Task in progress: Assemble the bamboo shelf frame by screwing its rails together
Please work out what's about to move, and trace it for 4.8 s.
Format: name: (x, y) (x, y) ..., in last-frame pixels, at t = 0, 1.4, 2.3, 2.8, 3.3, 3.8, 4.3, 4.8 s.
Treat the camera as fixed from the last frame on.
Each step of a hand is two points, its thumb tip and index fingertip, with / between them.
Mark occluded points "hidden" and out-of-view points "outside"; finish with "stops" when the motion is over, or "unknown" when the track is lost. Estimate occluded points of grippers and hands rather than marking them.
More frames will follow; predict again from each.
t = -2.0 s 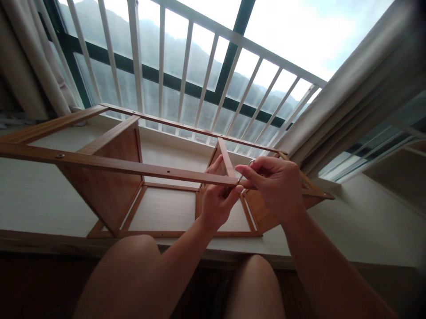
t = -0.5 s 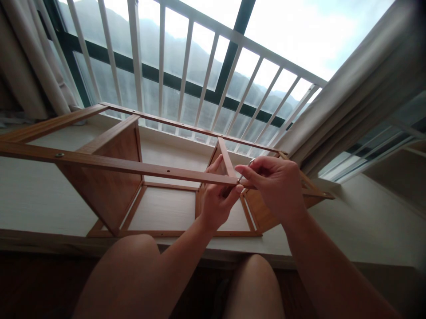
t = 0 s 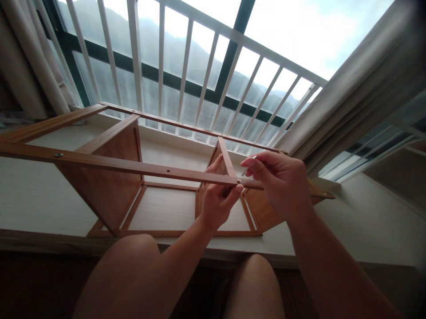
right hand: (248, 161)/(245, 167) (251, 159)/(247, 167) (242, 172)/(239, 175) (239, 167)/(246, 179) (245, 165)/(242, 171) (241, 169)/(241, 179) (250, 164)/(254, 182) (248, 162)/(263, 188)

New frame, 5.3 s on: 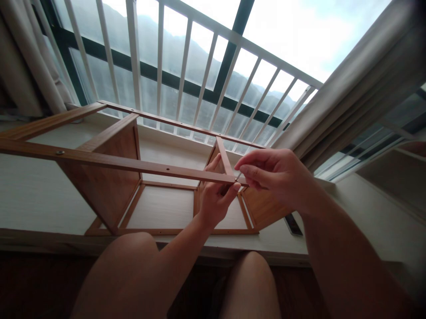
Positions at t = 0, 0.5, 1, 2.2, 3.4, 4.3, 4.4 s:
right hand: (242, 167)/(237, 170) (252, 170)/(238, 171) (253, 170)/(244, 171) (250, 168)/(249, 169) (238, 160)/(247, 170) (244, 167)/(240, 172) (243, 166)/(238, 173)

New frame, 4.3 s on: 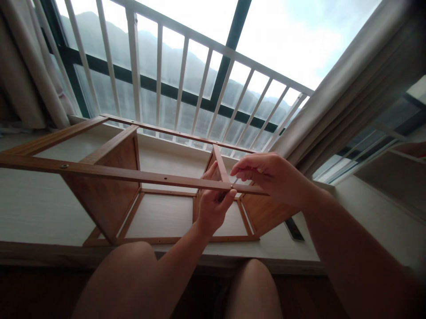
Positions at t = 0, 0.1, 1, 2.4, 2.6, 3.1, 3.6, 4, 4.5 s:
right hand: (238, 175)/(235, 179) (238, 174)/(233, 180) (236, 179)/(238, 184) (239, 177)/(230, 181) (238, 180)/(228, 182) (234, 176)/(236, 186) (231, 173)/(233, 185) (232, 173)/(234, 185) (239, 163)/(237, 179)

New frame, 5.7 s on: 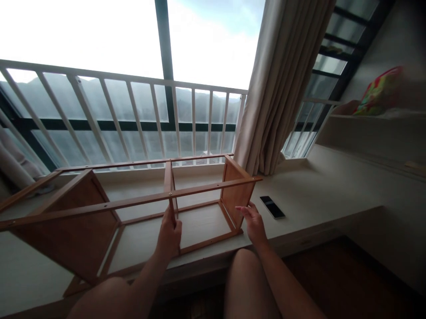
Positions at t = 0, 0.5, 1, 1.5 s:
bamboo shelf frame: (153, 214) (159, 208) (165, 205) (173, 210)
right hand: (243, 208)/(237, 209) (241, 211)/(235, 207) (251, 255)/(244, 254) (244, 235)/(245, 225)

